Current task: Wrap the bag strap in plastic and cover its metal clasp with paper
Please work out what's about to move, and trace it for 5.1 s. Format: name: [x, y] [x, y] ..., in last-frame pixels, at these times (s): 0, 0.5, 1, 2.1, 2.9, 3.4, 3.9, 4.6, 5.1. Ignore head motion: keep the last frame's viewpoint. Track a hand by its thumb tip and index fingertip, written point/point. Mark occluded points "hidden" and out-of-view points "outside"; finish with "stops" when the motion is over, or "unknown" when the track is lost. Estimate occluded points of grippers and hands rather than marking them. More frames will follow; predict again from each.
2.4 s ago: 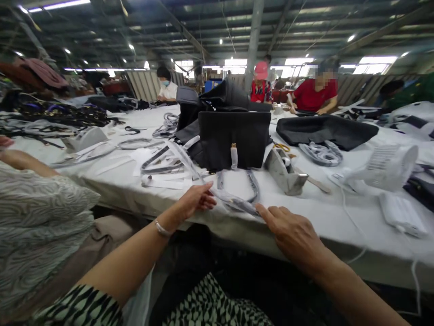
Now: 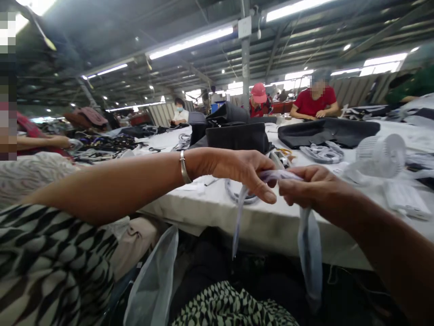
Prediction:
black bag strap in clear plastic sleeve: [278, 176] [249, 210] [209, 229] [216, 206] [220, 193] [228, 197] [234, 219] [230, 160] [197, 135]
left hand: [274, 206]/[272, 193] [206, 230]/[210, 238] [199, 227]/[200, 237] [199, 196]/[207, 204] [219, 176]/[221, 176] [217, 188]/[224, 184] [217, 218]/[232, 242] [218, 141]/[228, 135] [199, 118]/[202, 103]

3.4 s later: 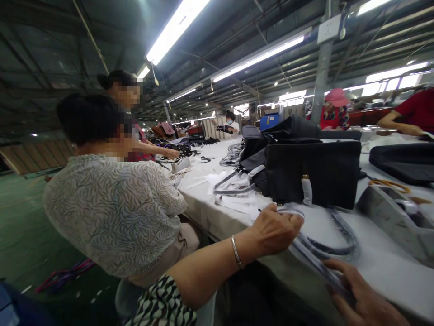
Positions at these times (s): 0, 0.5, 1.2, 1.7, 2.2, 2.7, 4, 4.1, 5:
black bag strap in clear plastic sleeve: [304, 246] [354, 322] [329, 202] [286, 162] [287, 212] [291, 199] [278, 224] [280, 223] [283, 211]
left hand: [287, 228]/[297, 225] outside [330, 178]/[340, 167] [288, 139]/[291, 119] [285, 237]/[274, 229] [276, 176]/[318, 185] [279, 223]/[262, 212] [280, 247]/[260, 224] [284, 201]/[308, 201]
right hand: [329, 282]/[322, 262] outside [333, 238]/[324, 240] [302, 183]/[292, 209] [315, 211]/[310, 214] [307, 193]/[296, 208] [311, 274]/[288, 237] [317, 254]/[295, 229] [289, 231]/[291, 241]

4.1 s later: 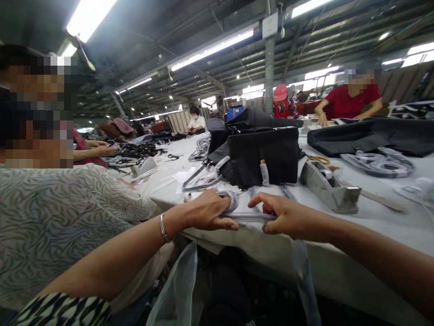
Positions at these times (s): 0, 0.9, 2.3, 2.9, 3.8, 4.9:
black bag strap in clear plastic sleeve: [239, 210] [238, 199] [237, 240] [240, 223] [240, 215] [252, 246]
left hand: [238, 232]/[224, 214] [233, 190]/[256, 186] [240, 270]/[226, 253] [226, 207]/[256, 219] [231, 202]/[250, 208] [256, 248]/[258, 255]
right hand: [267, 230]/[251, 212] [247, 215]/[249, 223] [273, 256]/[280, 257] [260, 216]/[256, 237] [253, 237]/[253, 242] [254, 267]/[249, 276]

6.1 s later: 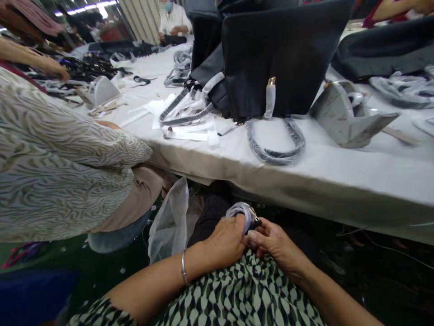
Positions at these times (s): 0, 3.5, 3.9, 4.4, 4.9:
black bag strap in clear plastic sleeve: [243, 216] [207, 178] [228, 189] [244, 207] [249, 211]
brown and white paper strip: hidden [202, 110] [264, 219] hidden hidden
left hand: [249, 236]/[247, 226] [209, 182]/[219, 176] [227, 201]/[229, 188] [245, 221]/[246, 201] [248, 235]/[250, 208]
right hand: [250, 230]/[247, 226] [188, 99]/[189, 103] [235, 198]/[234, 204] [245, 214]/[246, 222] unknown

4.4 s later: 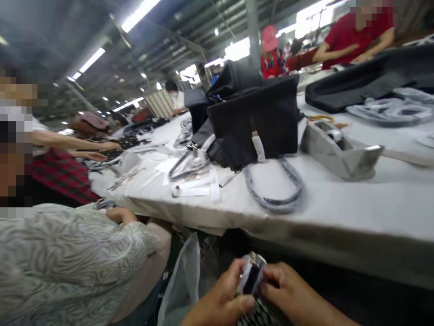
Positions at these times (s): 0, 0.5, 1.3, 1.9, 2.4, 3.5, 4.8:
black bag strap in clear plastic sleeve: [252, 274] [257, 280] [266, 291] [277, 295] [283, 292] [282, 319] [277, 323]
brown and white paper strip: hidden hidden outside outside outside outside [275, 301]
left hand: [252, 300]/[254, 264] [260, 322]/[259, 275] outside/[268, 295] outside/[279, 307] outside/[284, 299] outside/[304, 320] outside

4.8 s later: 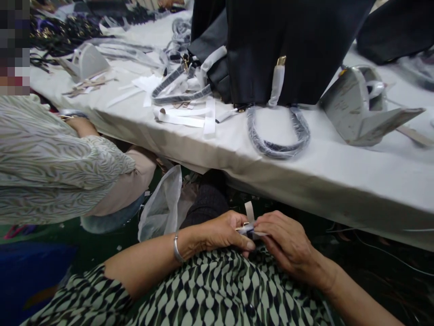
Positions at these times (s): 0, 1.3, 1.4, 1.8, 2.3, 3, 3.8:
black bag strap in clear plastic sleeve: [248, 232] [261, 241] [260, 241] [258, 238] [254, 238] [253, 231] [252, 221]
brown and white paper strip: [250, 220] [267, 231] [265, 235] [262, 254] [256, 251] [257, 248] [248, 232]
left hand: [260, 252]/[252, 243] [267, 252]/[257, 260] [267, 253]/[260, 260] [264, 251]/[263, 255] [262, 251]/[263, 256] [261, 240]/[263, 247] [253, 226]/[258, 234]
right hand: [266, 236]/[255, 233] [264, 240]/[262, 239] [264, 238]/[264, 241] [268, 239]/[257, 240] [262, 242]/[255, 246] [265, 244]/[250, 236] [270, 248]/[263, 245]

